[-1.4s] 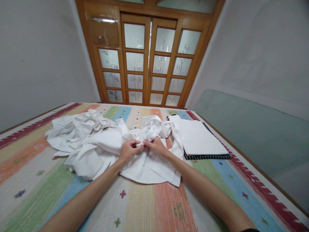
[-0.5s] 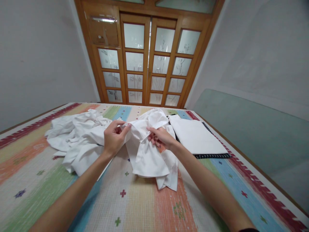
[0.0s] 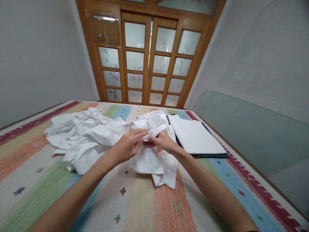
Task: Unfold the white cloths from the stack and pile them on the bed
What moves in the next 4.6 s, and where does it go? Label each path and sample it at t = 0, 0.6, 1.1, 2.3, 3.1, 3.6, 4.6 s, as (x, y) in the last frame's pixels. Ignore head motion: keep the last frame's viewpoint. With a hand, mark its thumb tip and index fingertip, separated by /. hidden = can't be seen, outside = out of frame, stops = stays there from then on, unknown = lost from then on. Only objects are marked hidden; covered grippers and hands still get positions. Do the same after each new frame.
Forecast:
left hand: (141, 139)/(150, 134) (147, 146)/(148, 140) (146, 147)/(148, 146) (149, 151)/(147, 155) (147, 150)/(146, 152) (147, 151)/(144, 152) (149, 152)/(147, 154)
right hand: (146, 140)/(146, 139) (153, 137)/(154, 137) (150, 140)/(152, 146) (147, 150)/(149, 147) (148, 151)/(149, 146) (148, 151)/(149, 146) (147, 148)/(150, 152)

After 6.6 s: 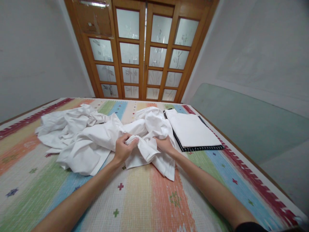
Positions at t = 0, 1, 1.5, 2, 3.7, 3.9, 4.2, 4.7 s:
crumpled white shirt: (123, 137) (114, 147) (77, 119) (38, 89) (65, 127) (63, 126) (59, 128) (63, 125)
left hand: (137, 139)/(135, 142) (118, 152)/(110, 131) unknown

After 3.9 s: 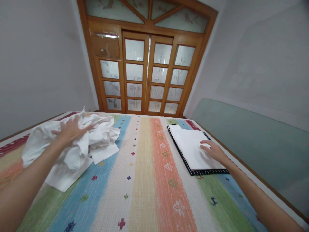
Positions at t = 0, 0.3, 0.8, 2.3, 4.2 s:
white cloth: (195, 148) (195, 148) (198, 147) (160, 169) (117, 167)
left hand: (95, 126)/(81, 117) (109, 138)/(100, 130) (107, 146)/(111, 134) (154, 140)/(152, 140) (81, 154)/(73, 149)
right hand: (201, 146)/(199, 145) (204, 150)/(211, 146) (212, 145)/(210, 144) (181, 161)/(179, 151) (187, 150)/(186, 147)

